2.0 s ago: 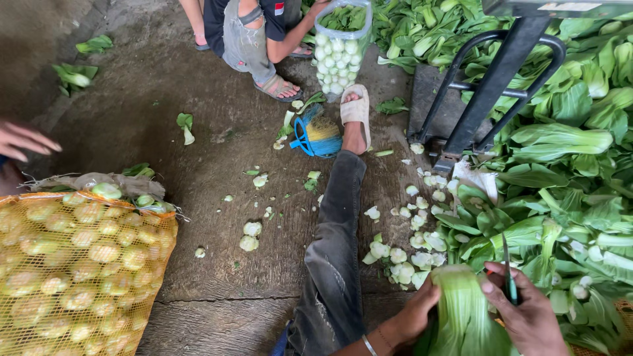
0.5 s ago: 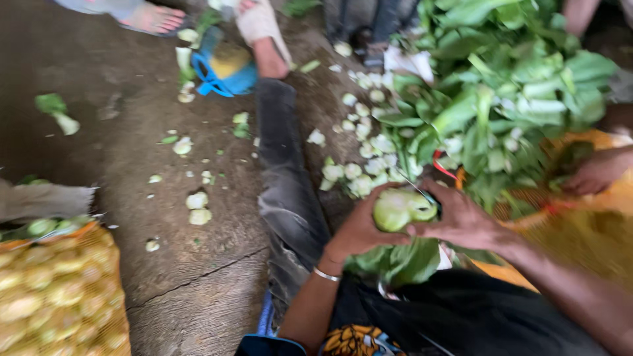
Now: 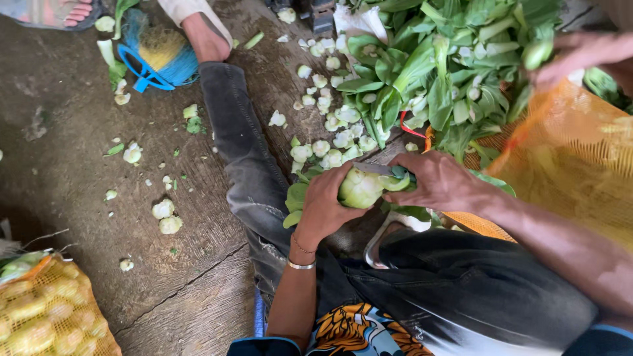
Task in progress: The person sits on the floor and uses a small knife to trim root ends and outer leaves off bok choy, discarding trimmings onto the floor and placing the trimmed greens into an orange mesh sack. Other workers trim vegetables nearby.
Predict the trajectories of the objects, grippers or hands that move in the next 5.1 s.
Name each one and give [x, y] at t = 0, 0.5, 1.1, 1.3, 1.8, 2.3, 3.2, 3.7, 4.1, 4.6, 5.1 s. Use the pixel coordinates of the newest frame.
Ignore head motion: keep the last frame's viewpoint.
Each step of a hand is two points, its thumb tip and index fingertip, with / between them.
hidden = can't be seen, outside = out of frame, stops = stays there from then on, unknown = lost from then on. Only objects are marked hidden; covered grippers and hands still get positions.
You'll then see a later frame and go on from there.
small knife with teal handle: [388, 171] [475, 150] [446, 195] [388, 232] [389, 220] [383, 242] [383, 172] [421, 165] [445, 160] [470, 155] [544, 98]
large bok choy: [358, 190] [333, 171] [367, 217] [373, 234] [368, 241] [362, 235] [364, 211] [395, 219] hidden hidden hidden
open orange mesh sack: [564, 163] [564, 163] [564, 163] [564, 163] [564, 163] [564, 163] [564, 163] [564, 163] [564, 163] [564, 163] outside
green bok choy leaf: [404, 182] [458, 180] hidden hidden hidden hidden hidden hidden hidden hidden hidden
left hand: [367, 209]/[350, 162] [354, 184]/[327, 147] [359, 223]/[361, 172] [359, 231]/[368, 186] [355, 250]/[392, 211] [361, 269]/[380, 223] [318, 187]/[340, 168] [323, 181]/[325, 187] [331, 186]/[336, 188] [357, 185]/[363, 190] [390, 163]/[392, 168]
right hand: [390, 200]/[396, 171] [472, 169]/[486, 163] [471, 201]/[454, 190] [403, 243]/[407, 217] [407, 230]/[409, 207] [404, 250]/[402, 225] [384, 194]/[376, 183] [399, 188]/[397, 188] unknown

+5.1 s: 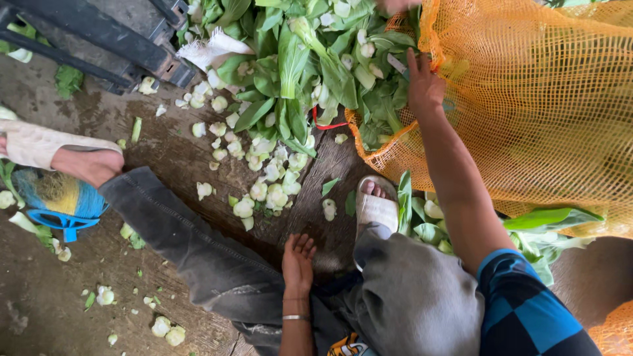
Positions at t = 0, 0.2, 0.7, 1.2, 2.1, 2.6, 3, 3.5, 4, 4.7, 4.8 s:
small knife with teal handle: [404, 71] [406, 63] [332, 236] outside outside outside outside outside [213, 352] [223, 352] outside
small bok choy: hidden hidden [314, 244] [174, 345] outside outside outside outside outside [196, 355] outside
open orange mesh sack: [529, 114] [540, 101] [492, 135] stops
left hand: [290, 233]/[300, 229] [301, 222]/[310, 218] [289, 271]/[331, 258] [192, 345]/[174, 323] outside outside outside outside outside outside/[177, 351] outside/[193, 353]
right hand: [414, 84]/[407, 30] [417, 70]/[410, 49] [361, 240]/[329, 230] outside outside outside outside outside outside outside/[217, 342] outside/[206, 350]

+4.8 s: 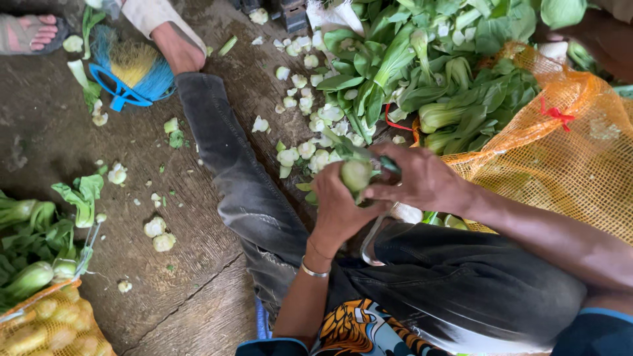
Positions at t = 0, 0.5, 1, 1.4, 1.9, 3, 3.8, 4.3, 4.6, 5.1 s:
small knife with teal handle: [381, 161] [410, 143] [437, 131] [451, 125] [419, 114] [458, 88] [359, 155] [386, 175] [366, 142] [324, 202]
small bok choy: [354, 173] [366, 164] hidden hidden hidden hidden hidden hidden hidden hidden
plump bok choy: [447, 116] [447, 116] [447, 116] [447, 116] [443, 99] [427, 115] [341, 172] [323, 167] [311, 160] [341, 169]
left hand: [385, 203]/[342, 162] [356, 186]/[325, 157] [341, 183]/[320, 164] [346, 180]/[331, 164] [343, 172]/[331, 157] [348, 170]/[330, 148] [348, 194]/[301, 162] [324, 190]/[280, 163] [308, 181]/[273, 160] [341, 198]/[299, 167]
right hand: [372, 194]/[374, 153] [404, 177]/[408, 149] unknown

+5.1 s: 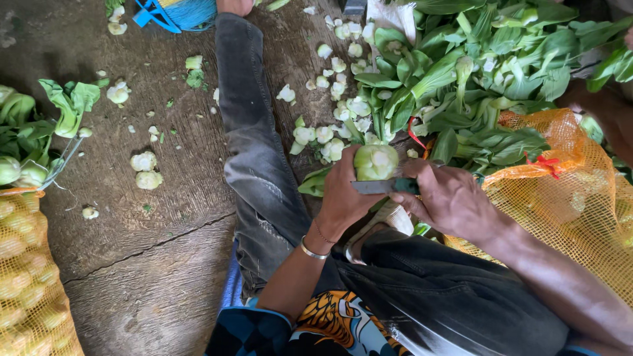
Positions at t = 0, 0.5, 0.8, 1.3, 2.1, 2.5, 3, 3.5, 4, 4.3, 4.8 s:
small knife with teal handle: [391, 186] [394, 190] [424, 149] [412, 176] [617, 113] [482, 142] [464, 135] [457, 142] [527, 112] [550, 111] [453, 171]
plump bok choy: [375, 163] [383, 173] [386, 193] [384, 189] hidden hidden hidden hidden hidden hidden hidden
leafy bok choy: hidden hidden hidden hidden hidden hidden [492, 127] [482, 133] [452, 102] [442, 146] [399, 174]
dark green bok choy leaf: hidden hidden hidden hidden hidden hidden hidden hidden [505, 107] [533, 101] hidden
left hand: [392, 188]/[362, 146] [399, 198]/[375, 159] [406, 204]/[386, 171] [368, 167]/[363, 153] [328, 149]/[329, 145] [335, 143]/[339, 140] [358, 133]/[360, 133] [355, 154]/[355, 151] [445, 145]/[419, 99] [446, 160]/[435, 124] [406, 178]/[392, 149]
right hand: [396, 197]/[410, 170] [406, 203]/[420, 185] [434, 165]/[449, 157] [396, 200]/[397, 171] outside [477, 138]/[473, 128] [458, 143]/[485, 126] [455, 159]/[463, 147] [500, 116]/[519, 94] [505, 121]/[517, 99] [425, 203]/[443, 144]

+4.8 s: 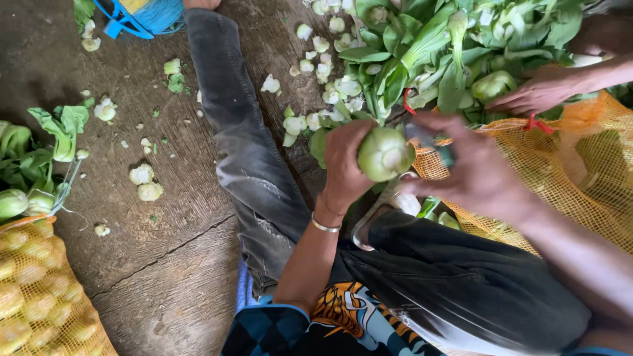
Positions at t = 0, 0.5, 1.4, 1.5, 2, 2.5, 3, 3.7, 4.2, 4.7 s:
small knife with teal handle: [435, 144] [414, 238] [386, 199] [386, 197] [391, 198] [385, 201] [438, 156] [452, 111] [459, 90] [467, 107]
leafy bok choy: [383, 153] [343, 159] [368, 165] [371, 168] [370, 183] [368, 191] [368, 192] [479, 38] hidden hidden
open orange mesh sack: [564, 173] [564, 173] [564, 173] [564, 173] [564, 173] [564, 173] [564, 173] [564, 173] [564, 173] [565, 145]
left hand: [392, 156]/[371, 127] [366, 173]/[362, 183] [386, 190]/[376, 152] [387, 200]/[379, 157] [386, 214]/[382, 166] [380, 223]/[381, 177] [387, 207]/[379, 167] [299, 128]/[299, 124] [309, 129]/[314, 126] [311, 107]/[315, 107]
right hand: [408, 185]/[421, 114] [419, 245]/[396, 212] [401, 207]/[420, 167] [401, 211]/[418, 174] [403, 216]/[416, 187] [405, 209]/[414, 180] [433, 174]/[421, 153] [522, 24]/[527, 40] [462, 94]/[460, 83] [457, 139]/[478, 134]

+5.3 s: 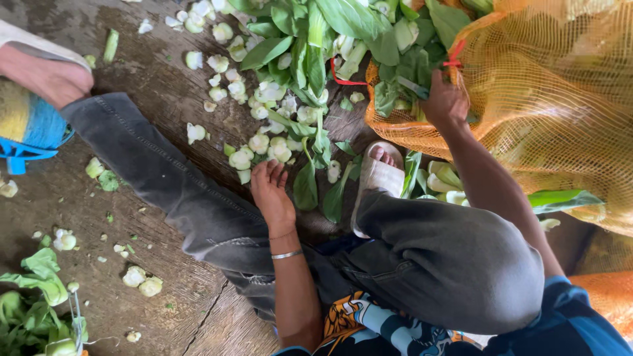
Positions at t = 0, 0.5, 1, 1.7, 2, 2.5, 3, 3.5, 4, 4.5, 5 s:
small knife with teal handle: [415, 89] [395, 183] [316, 298] [311, 295] [328, 270] [323, 307] [326, 246] [320, 281] [505, 181] outside [465, 120]
slender bok choy: [405, 89] [322, 172] [282, 267] [298, 262] [305, 286] [308, 280] [314, 311] [315, 277] [370, 217] hidden hidden
open orange mesh sack: [544, 104] [507, 117] [507, 117] [507, 117] [507, 117] [507, 117] [507, 117] [507, 117] [507, 117] [507, 117] [563, 139]
left hand: [262, 167]/[265, 163] [361, 217]/[286, 193] [309, 255]/[263, 256] [321, 248]/[282, 253] [326, 263]/[281, 277] [333, 263]/[290, 271] [330, 276]/[294, 286] [348, 272]/[295, 229] [355, 258]/[332, 203] [311, 213]/[291, 192] [314, 202]/[296, 186]
right hand: [409, 97]/[437, 55] [333, 157]/[346, 139] [327, 312]/[325, 274] [318, 308]/[339, 276] [330, 288]/[358, 257] [333, 320]/[347, 282] [338, 269]/[367, 240] [328, 316]/[313, 259] [409, 191]/[412, 153] [604, 97]/[600, 98] [421, 116]/[419, 104]

